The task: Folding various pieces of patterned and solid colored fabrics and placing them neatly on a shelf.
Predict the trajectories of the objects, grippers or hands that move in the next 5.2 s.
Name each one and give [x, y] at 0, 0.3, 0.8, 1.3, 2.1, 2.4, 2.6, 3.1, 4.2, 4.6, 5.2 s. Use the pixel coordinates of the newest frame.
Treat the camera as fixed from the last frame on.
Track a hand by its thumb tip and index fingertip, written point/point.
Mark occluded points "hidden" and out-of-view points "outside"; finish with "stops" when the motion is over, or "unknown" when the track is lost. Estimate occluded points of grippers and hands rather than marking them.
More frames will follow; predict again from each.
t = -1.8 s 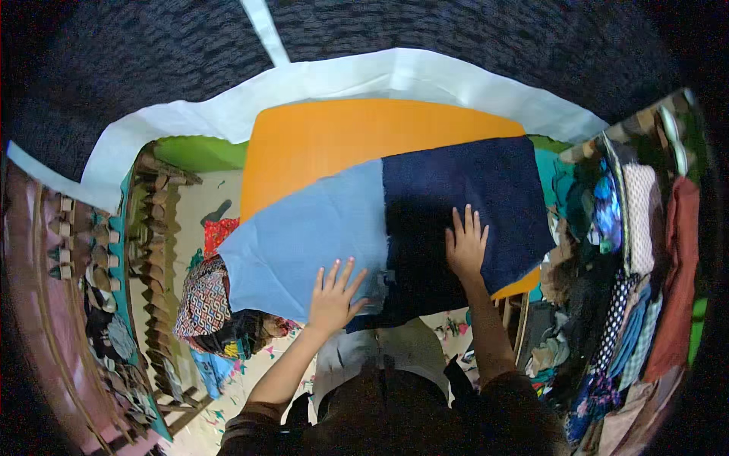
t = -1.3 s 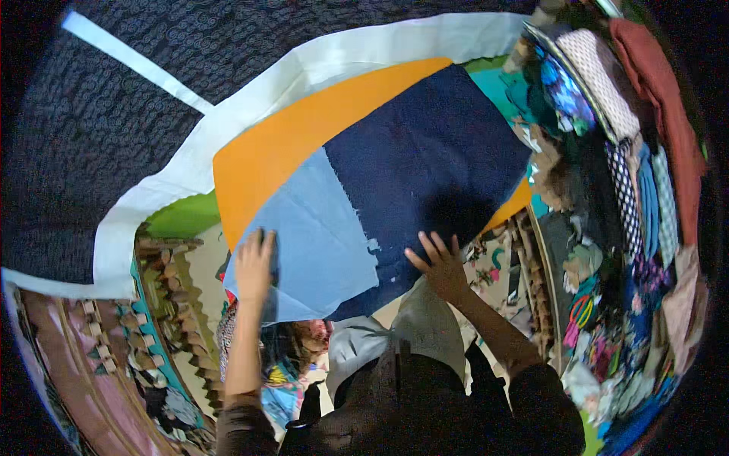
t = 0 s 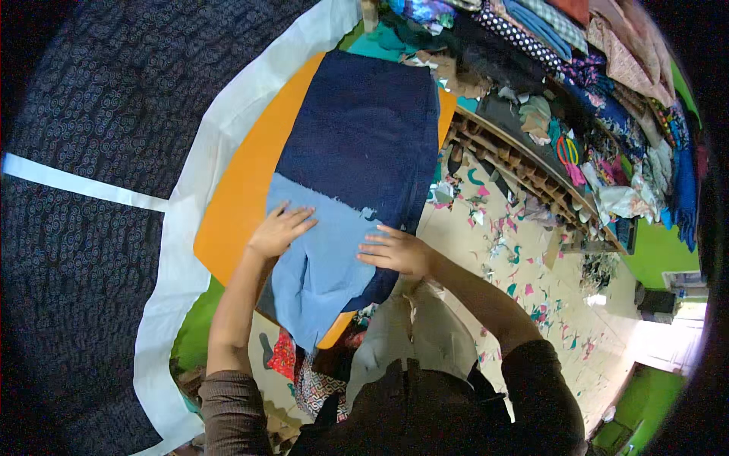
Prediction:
navy and light blue fabric: [353, 188] [355, 192] [357, 176] [359, 177] [349, 174] [351, 183] [346, 214] [341, 186] [342, 186] [347, 187] [343, 195]
left hand: [289, 235]/[314, 220] [288, 240]/[301, 226] [295, 184]/[290, 194] [302, 205]/[284, 186] [310, 254]/[314, 232] [311, 260]/[310, 244] [296, 280]/[297, 267] [259, 174]/[248, 161] [338, 196]/[315, 181] [367, 205]/[340, 185] [367, 202]/[341, 182]
right hand: [384, 262]/[361, 260] [395, 251]/[377, 237] [412, 156]/[414, 164] [424, 179]/[427, 167] [412, 221]/[383, 212] [421, 227]/[390, 215] [434, 244]/[397, 237] [392, 129]/[388, 122] [364, 161]/[357, 140] [367, 177]/[353, 156] [388, 153]/[381, 146]

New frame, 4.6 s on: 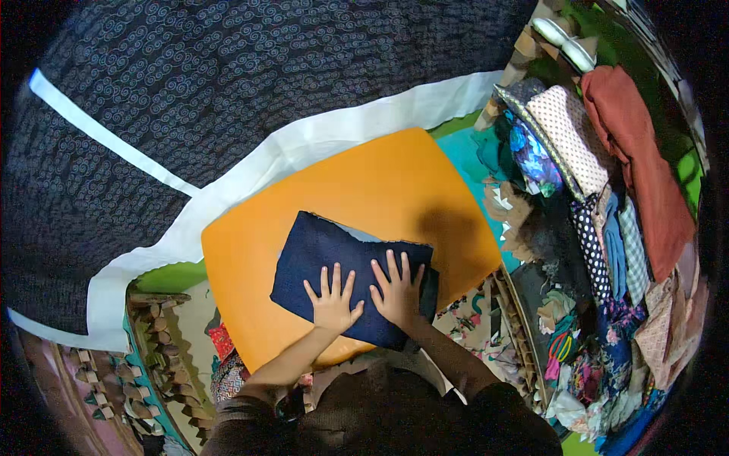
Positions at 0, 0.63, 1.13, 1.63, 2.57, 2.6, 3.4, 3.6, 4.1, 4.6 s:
navy and light blue fabric: [355, 277] [349, 281] [353, 280] [354, 277] [342, 273] [345, 273] [350, 277] [355, 276] [334, 264] [323, 277]
left hand: [361, 302]/[352, 272] [363, 301]/[353, 271] [370, 251]/[362, 230] [312, 208]/[310, 206] [299, 218]/[300, 225] [298, 218]/[299, 225] [298, 217]/[283, 212] [299, 260]/[273, 250] [287, 229]/[263, 213] [296, 289]/[298, 283]
right hand: [376, 284]/[377, 260] [407, 276]/[407, 263] [423, 236]/[421, 227] [411, 247]/[415, 232] [344, 199]/[344, 194] [348, 200]/[349, 194] [387, 270]/[394, 252] [394, 271]/[404, 251] [371, 272]/[379, 260] [353, 275]/[345, 274]

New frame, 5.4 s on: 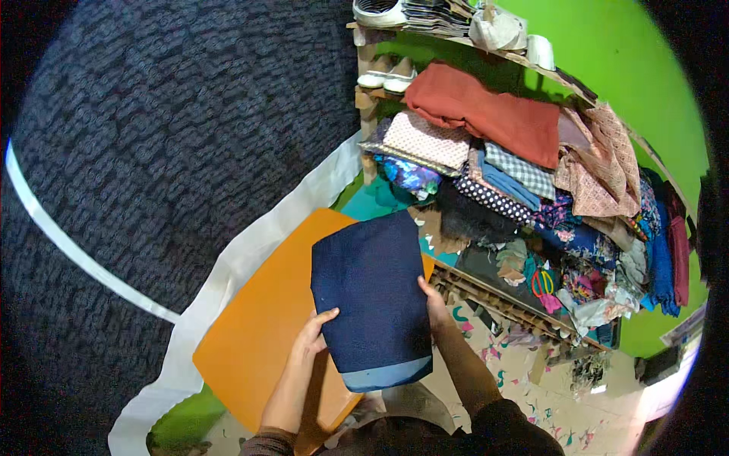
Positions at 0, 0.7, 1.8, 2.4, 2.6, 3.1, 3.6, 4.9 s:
navy and light blue fabric: [372, 299] [469, 171] [522, 136] [531, 126] stops
left hand: [338, 310]/[342, 301] [424, 170]/[414, 154] [501, 82]/[504, 87] [527, 140]/[523, 114] [523, 166]/[525, 129] [511, 147]/[510, 125] [447, 228]/[434, 210] outside
right hand: [418, 276]/[401, 279] [512, 182]/[512, 169] [560, 109]/[559, 114] [538, 108]/[549, 98] [527, 116]/[537, 106] [527, 149]/[537, 134] [465, 226]/[469, 209] outside

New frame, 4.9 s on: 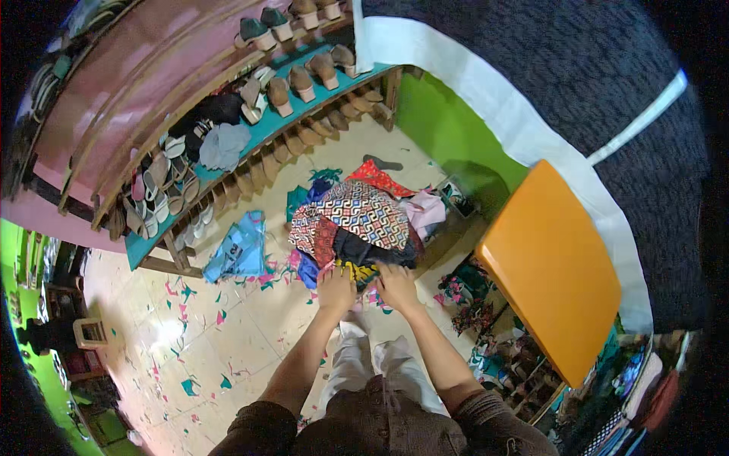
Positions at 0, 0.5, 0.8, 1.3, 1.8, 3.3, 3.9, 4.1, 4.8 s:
geometric patterned fabric with maroon border: [353, 219] [349, 206] [350, 193] [372, 175] [420, 183] [557, 411] [621, 301] [623, 281] [573, 273]
left hand: [354, 283]/[348, 269] [355, 244]/[351, 219] [344, 216]/[343, 197] [296, 146]/[298, 130] [349, 36]/[377, 12] [602, 308]/[609, 299] [651, 191]/[649, 194] [652, 188]/[650, 185] [561, 299]/[562, 278]
right hand: [379, 283]/[382, 264] [385, 244]/[386, 232] [395, 202]/[388, 192] [477, 164]/[471, 149] [555, 148]/[593, 107] [590, 418]/[593, 412] [654, 329]/[655, 319] [665, 309]/[667, 301] [574, 304]/[585, 304]

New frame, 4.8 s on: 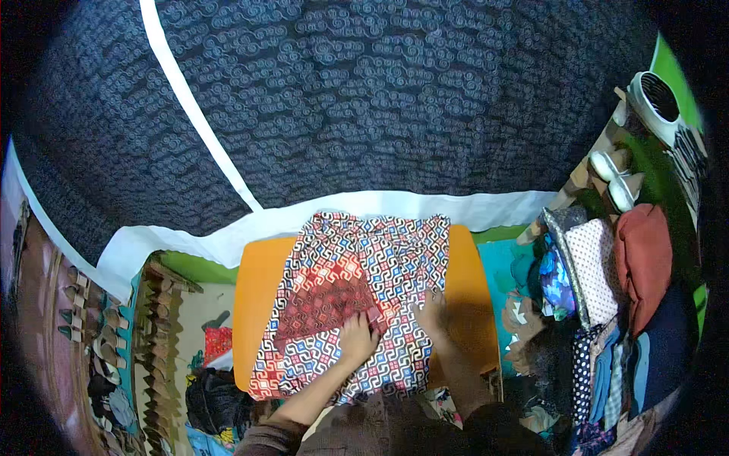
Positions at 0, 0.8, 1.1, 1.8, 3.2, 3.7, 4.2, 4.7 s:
geometric patterned fabric with maroon border: [359, 302] [353, 322] [338, 333] [342, 349] [344, 414] [362, 443] [352, 451] outside
left hand: [375, 331]/[359, 314] [298, 332]/[321, 325] [310, 355]/[331, 351] [319, 376]/[346, 375] [320, 395]/[349, 388] [278, 445]/[293, 437] [207, 425]/[221, 422] outside
right hand: [410, 305]/[427, 287] [398, 314]/[400, 306] [342, 378]/[356, 332] [392, 359]/[383, 351] outside/[396, 451] [441, 378]/[430, 376] [500, 359]/[493, 358] outside

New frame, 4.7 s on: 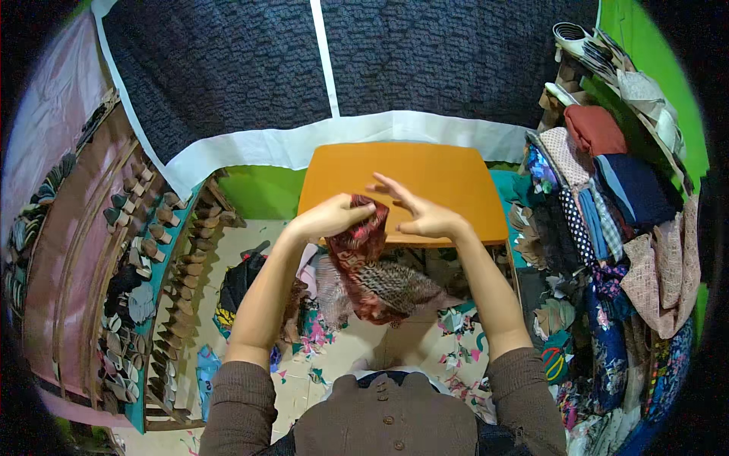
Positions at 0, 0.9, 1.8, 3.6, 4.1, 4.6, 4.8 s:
geometric patterned fabric with maroon border: [376, 274] [367, 244] [407, 255] [402, 261] [426, 274] [384, 262] [365, 250]
left hand: [372, 206]/[375, 208] [293, 225]/[294, 201] [314, 251]/[316, 239] [372, 234]/[361, 209] [366, 297]/[371, 283] [278, 193]/[278, 184] [268, 177]/[268, 164]
right hand: [398, 228]/[377, 177] [465, 170]/[455, 160] [513, 167]/[510, 152] [417, 203]/[406, 208] [473, 181]/[466, 174] [483, 215]/[477, 190] [457, 229]/[450, 213]

